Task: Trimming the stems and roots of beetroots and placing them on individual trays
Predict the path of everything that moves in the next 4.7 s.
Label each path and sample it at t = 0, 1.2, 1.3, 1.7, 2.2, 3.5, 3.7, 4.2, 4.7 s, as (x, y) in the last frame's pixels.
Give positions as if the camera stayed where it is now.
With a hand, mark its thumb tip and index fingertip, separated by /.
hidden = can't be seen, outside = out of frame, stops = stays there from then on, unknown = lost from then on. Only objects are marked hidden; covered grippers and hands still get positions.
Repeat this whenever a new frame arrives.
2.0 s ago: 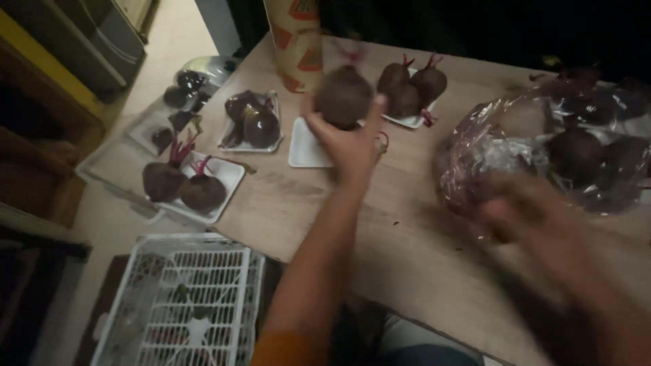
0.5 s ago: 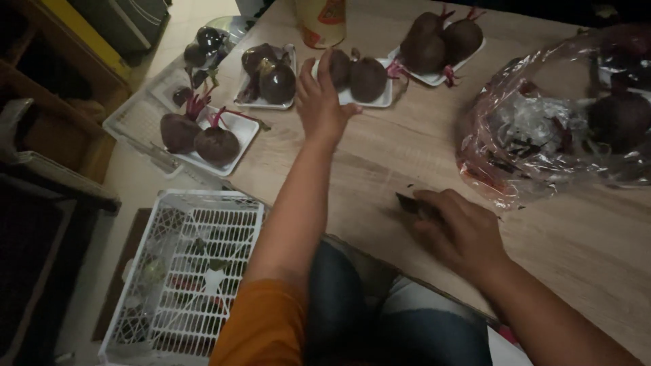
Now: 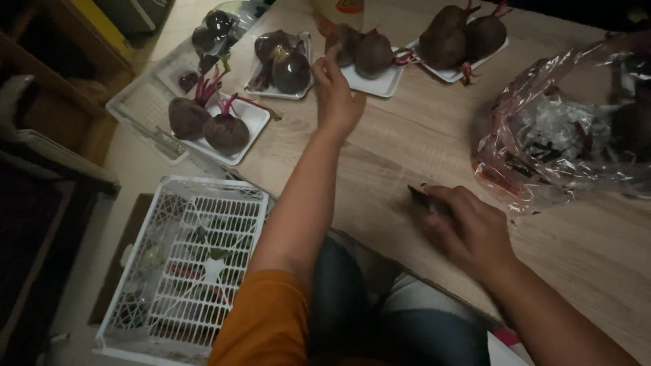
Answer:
green utility knife: (435, 205) (433, 214) (439, 209) (469, 197) (458, 190) (462, 186) (468, 182) (478, 183) (436, 215)
white foam tray: (281, 75) (293, 82) (296, 72) (373, 135) (383, 192) (391, 212) (388, 209) (395, 203) (388, 182)
clear plastic wrap piece: (282, 63) (299, 70) (302, 62) (384, 120) (392, 179) (394, 200) (391, 197) (397, 193) (390, 166)
large round beetroot with pink stems: (291, 71) (297, 80) (300, 77) (377, 144) (400, 190) (410, 215) (409, 210) (416, 194) (385, 147)
small beetroot with dark stems: (272, 48) (289, 48) (293, 29) (379, 81) (380, 154) (382, 184) (380, 178) (373, 185) (366, 182)
left hand: (360, 93)/(336, 47) (312, 45)/(283, 40) (309, 37)/(273, 26) (410, 104)/(373, 80) (390, 154)/(356, 140) (365, 192)/(389, 167) (357, 194)/(382, 165) (355, 214)/(379, 163) (385, 189)/(377, 140)
right hand: (431, 216)/(428, 190) (422, 228)/(425, 196) (433, 225)/(436, 190) (462, 213)/(472, 182) (454, 202)/(470, 179) (463, 195)/(472, 177) (470, 193)/(479, 175) (475, 192)/(488, 174) (439, 223)/(443, 212)

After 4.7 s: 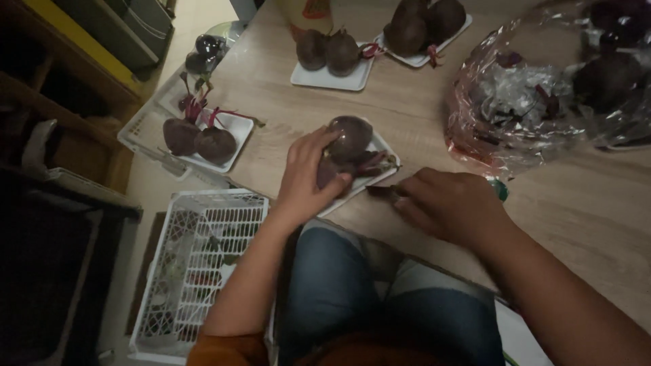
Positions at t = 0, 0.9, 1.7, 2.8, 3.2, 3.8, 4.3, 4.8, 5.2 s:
green utility knife: (399, 193) (395, 179) (400, 158) (503, 231) stops
white foam tray: (356, 170) (359, 163) (361, 160) (366, 163) (371, 172) (371, 172) stops
clear plastic wrap piece: (353, 155) (351, 153) (355, 153) (366, 150) (375, 156) (368, 161) stops
large round beetroot with pink stems: (349, 137) (342, 135) (345, 135) (363, 137) (384, 148) stops
small beetroot with dark stems: (333, 172) (340, 173) (347, 173) (355, 168) (352, 161) (350, 173) (348, 174) (351, 169) (348, 169)
left hand: (351, 176)/(338, 132) (361, 174)/(333, 135) (364, 176)/(339, 134) (369, 166)/(366, 161) (388, 176)/(379, 178) (329, 162)/(324, 164) (309, 169)/(307, 167) (349, 190)/(361, 192) (362, 199)/(360, 205)
right hand: (402, 201)/(405, 190) (397, 187)/(410, 181) (409, 165)/(414, 156) (401, 183)/(404, 163) (402, 182)/(412, 178) (419, 164)/(429, 167) (432, 160)/(438, 162) (383, 201)/(391, 201) (383, 196)/(396, 197)

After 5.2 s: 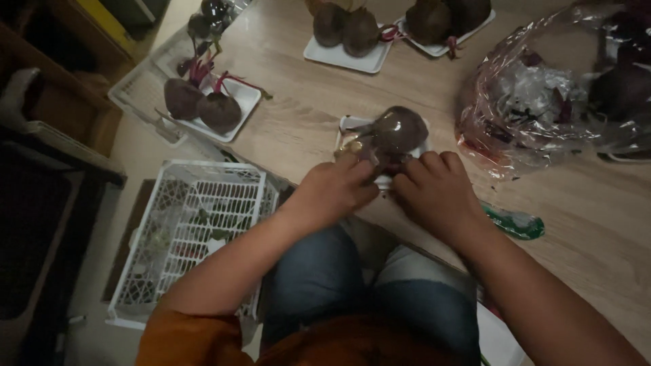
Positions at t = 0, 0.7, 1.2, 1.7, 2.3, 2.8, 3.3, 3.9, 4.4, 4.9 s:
white foam tray: (379, 154) (368, 153) (365, 152) (341, 162) (357, 165) (416, 187) (386, 166) (346, 146) stops
clear plastic wrap piece: (380, 145) (366, 146) (363, 142) (336, 154) (357, 158) (414, 169) (385, 154) (345, 130) (342, 153) (385, 172)
large round beetroot with pink stems: (400, 130) (384, 126) (383, 135) (359, 151) (372, 154) (437, 151) (419, 150) (373, 123) stops
small beetroot with dark stems: (358, 150) (347, 156) (339, 149) (311, 150) (338, 158) (351, 155) (363, 152) (326, 136) stops
left hand: (371, 182)/(370, 187) (356, 186)/(349, 189) (328, 159)/(327, 168) (295, 176)/(295, 168) (345, 138)/(343, 131) (413, 153)/(403, 154) (339, 110)/(337, 115) (276, 102)/(282, 109) (279, 116)/(270, 103) (371, 114)/(359, 84)
right hand: (392, 180)/(405, 183) (395, 168)/(407, 178) (406, 165)/(410, 186) (449, 142)/(450, 137) (541, 113)/(546, 111) (427, 164)/(416, 150) (430, 144)/(420, 155) (431, 161)/(438, 154) (426, 169)/(430, 157) (405, 173)/(397, 162)

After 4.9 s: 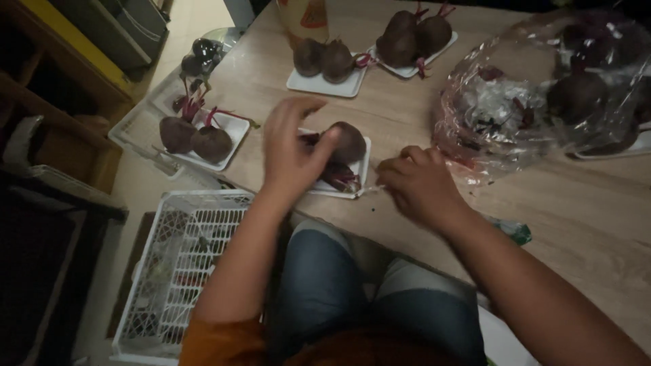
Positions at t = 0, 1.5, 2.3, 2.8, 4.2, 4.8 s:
white foam tray: (334, 168) (346, 160) (342, 167) (343, 168) (344, 186) (323, 181)
clear plastic wrap piece: (368, 188) (365, 196) (355, 193) (367, 191) (381, 171) (388, 171)
large round beetroot with pink stems: (345, 143) (366, 142) (362, 155) (364, 154) (338, 188) (306, 187)
small beetroot with dark stems: (311, 150) (323, 149) (319, 151) (321, 154) (346, 151) (335, 155)
left hand: (344, 137)/(331, 112) (341, 186)/(334, 178) (316, 189)/(317, 188) (354, 206)/(342, 191) (308, 202)/(311, 201) (284, 179)/(282, 182)
right hand: (386, 188)/(378, 178) (379, 221)/(372, 216) (388, 192)/(388, 192) (389, 188)/(391, 188) (412, 169)/(416, 172) (439, 154)/(441, 164)

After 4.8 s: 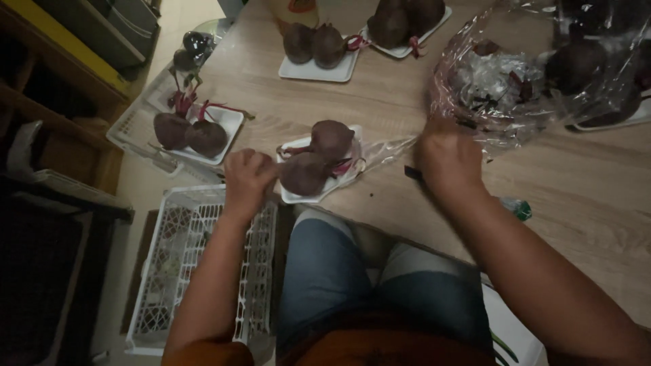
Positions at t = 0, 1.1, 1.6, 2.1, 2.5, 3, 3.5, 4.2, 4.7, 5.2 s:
green utility knife: (509, 205) (509, 205) (509, 205) (509, 205) (509, 205) (509, 205) (429, 167) outside (578, 13) (543, 15)
white foam tray: (319, 167) (315, 162) (317, 157) (352, 121) (351, 116) stops
clear plastic wrap piece: (384, 154) (469, 79) (504, 76) (549, 72) (525, 35) (528, 53) stops
large round beetroot with pink stems: (303, 174) (295, 169) (299, 165) (340, 124) (339, 120) (337, 120) (341, 117) (492, 42) (472, 50) (479, 53)
small beetroot with dark stems: (331, 140) (327, 133) (329, 130) (363, 89) stops
left hand: (280, 167)/(279, 170) (263, 192)/(276, 162) (295, 193)/(278, 161) (337, 154)/(319, 124) (332, 151)/(313, 125) (331, 152)/(303, 119) (352, 147)/(334, 99) (516, 58)/(488, 11) (492, 47)/(469, 23) (502, 52)/(484, 30)
right hand: (435, 133)/(439, 143) (599, 78)/(572, 68) unknown

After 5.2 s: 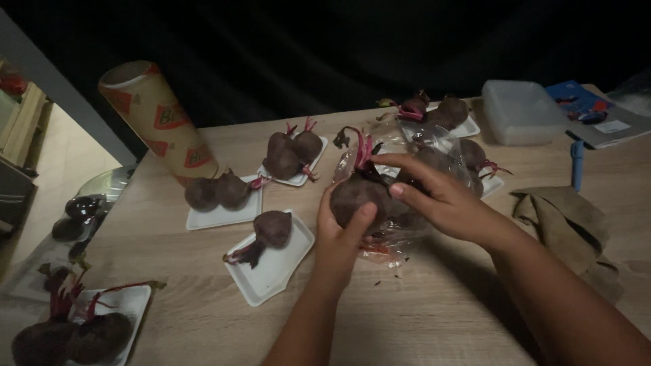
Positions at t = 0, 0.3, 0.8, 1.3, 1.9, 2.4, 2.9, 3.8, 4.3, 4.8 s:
green utility knife: (392, 183) (409, 167) (427, 168) (419, 154) (404, 177) (398, 180) (420, 172) (417, 178) (403, 177) (403, 177)
large round beetroot with pink stems: (359, 202) (358, 201) (353, 204) (353, 202) (357, 205) (353, 200) (353, 199) (351, 200) (350, 198) (343, 197)
left hand: (376, 203)/(356, 182) (360, 203)/(350, 194) (334, 203)/(352, 189) (324, 196)/(364, 199) (322, 190)/(364, 200) (355, 214)/(337, 178) (383, 222)/(335, 172) (382, 211)/(334, 189) (369, 211)/(340, 191) (378, 210)/(315, 176)
right hand: (393, 185)/(374, 157) (411, 176)/(391, 151) (428, 162)/(417, 143) (431, 156)/(425, 161) (416, 170)/(406, 177) (408, 181)/(404, 174) (428, 175)/(419, 164) (430, 180)/(421, 167) (421, 175)/(413, 176) (424, 176)/(412, 176)

